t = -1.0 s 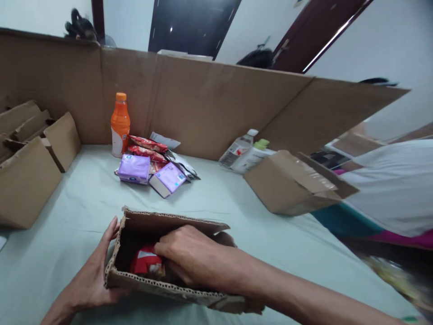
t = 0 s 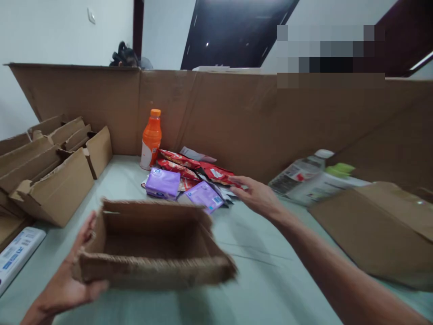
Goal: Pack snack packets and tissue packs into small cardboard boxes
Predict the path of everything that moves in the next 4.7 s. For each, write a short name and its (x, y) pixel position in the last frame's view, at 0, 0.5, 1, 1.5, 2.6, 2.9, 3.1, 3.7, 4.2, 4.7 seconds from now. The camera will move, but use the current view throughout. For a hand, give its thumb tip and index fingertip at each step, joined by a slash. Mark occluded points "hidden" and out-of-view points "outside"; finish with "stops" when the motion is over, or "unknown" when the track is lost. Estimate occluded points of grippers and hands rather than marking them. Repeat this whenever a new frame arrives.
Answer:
small torn cardboard box: (154, 246) (114, 166) (122, 150) stops
taped cardboard box: (379, 233) (379, 233) (429, 226) (393, 294) outside (151, 290) (150, 284) (87, 200) (93, 187) (93, 187)
red and clear rice cracker bag: hidden hidden hidden (386, 273) (427, 211) (243, 175) (199, 166) (194, 171) stops
left hand: (110, 277)/(93, 215) (120, 179)/(83, 169) (129, 168)/(98, 156) (177, 257)/(159, 209) outside/(128, 245) outside/(91, 238) outside/(99, 239) (89, 226)/(40, 207) (94, 229)/(50, 212) unknown
right hand: (231, 187)/(225, 183) (250, 221)/(239, 214) (427, 201)/outside outside outside/(432, 205) (280, 170)/(260, 168) (215, 171)/(207, 168) (227, 223)/(218, 209) (230, 220)/(223, 202) (228, 231)/(223, 210)

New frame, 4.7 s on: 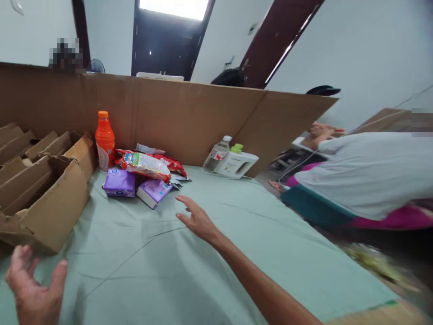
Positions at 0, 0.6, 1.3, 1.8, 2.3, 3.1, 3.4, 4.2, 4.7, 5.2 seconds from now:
taped cardboard box: (44, 203) (44, 203) (44, 203) (44, 203) (44, 203) (83, 246) (117, 265) (127, 273) (127, 272) (131, 265)
red and clear rice cracker bag: (144, 165) (144, 165) (144, 165) (144, 165) (144, 165) (144, 165) (144, 165) (165, 139) (103, 278) (114, 283)
right hand: (178, 213)/(173, 197) (159, 223)/(153, 216) (70, 244)/(67, 218) (142, 218)/(138, 206) (151, 236)/(146, 225) (165, 233)/(159, 228) (185, 209)/(181, 199) (181, 191)/(192, 204) (137, 269)/(130, 277) (169, 249)/(159, 251)

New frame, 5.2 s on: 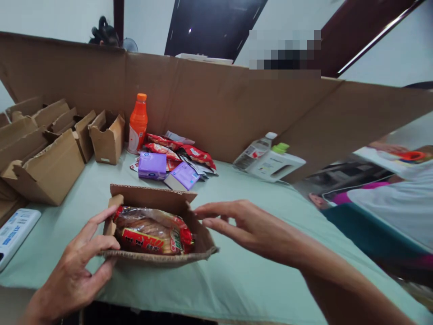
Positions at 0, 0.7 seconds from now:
left hand: (107, 247)/(119, 248) (117, 229)/(126, 211)
right hand: (203, 216)/(190, 218) (181, 243)/(167, 213)

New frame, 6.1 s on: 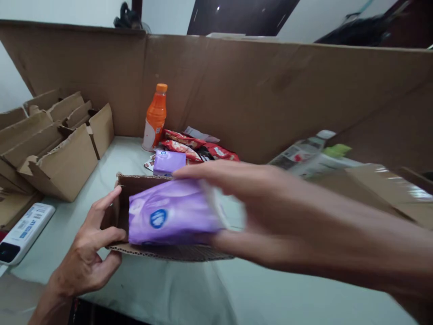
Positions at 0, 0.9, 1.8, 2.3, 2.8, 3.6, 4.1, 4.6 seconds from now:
small torn cardboard box: hidden (159, 173) hidden hidden (131, 238) (133, 216) (184, 220) hidden
purple tissue pack: (175, 212) (147, 214) (147, 214) (147, 214) (147, 214) (147, 214) (147, 214) hidden
purple tissue pack: (169, 162) (167, 165) (220, 182) (205, 223) (209, 221) (179, 222) (178, 221) hidden
left hand: (110, 241)/(129, 242) (121, 238)/(134, 235) (120, 252)/(133, 247) (112, 242)/(123, 246) (118, 244)/(129, 237) (118, 240)/(135, 233) (123, 231)/(132, 207) (127, 218)/(130, 193)
right hand: (190, 227)/(172, 184) (169, 164)/(173, 152) (237, 189)/(209, 151) (184, 211)/(186, 210) (184, 212)/(177, 209) (172, 225)/(159, 206) (206, 227)/(193, 229) (188, 259)/(177, 205)

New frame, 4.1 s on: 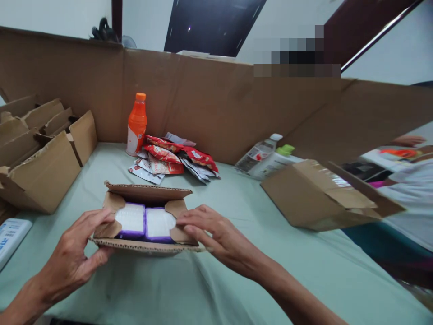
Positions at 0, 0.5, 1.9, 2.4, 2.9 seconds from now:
small torn cardboard box: (147, 222) (174, 228) (414, 243) stops
open brown cardboard box: (39, 174) (39, 174) (39, 174) (39, 177) (165, 241)
left hand: (107, 241)/(115, 215) (111, 227)/(113, 201) (115, 230)/(121, 217) (16, 172)/(16, 163) (107, 236)/(122, 248)
right hand: (185, 228)/(174, 231) (171, 261)/(160, 209) unknown

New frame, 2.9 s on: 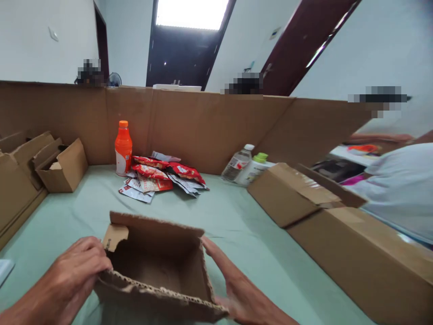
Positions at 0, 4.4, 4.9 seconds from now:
red snack packet: (187, 173) (155, 235) (168, 256)
open brown cardboard box: (159, 266) (148, 240) (152, 242)
left hand: (90, 269)/(105, 281) (109, 252)/(118, 253) (128, 258)/(137, 257)
right hand: (201, 293)/(198, 236) (169, 239)/(161, 230) (180, 216)/(167, 207)

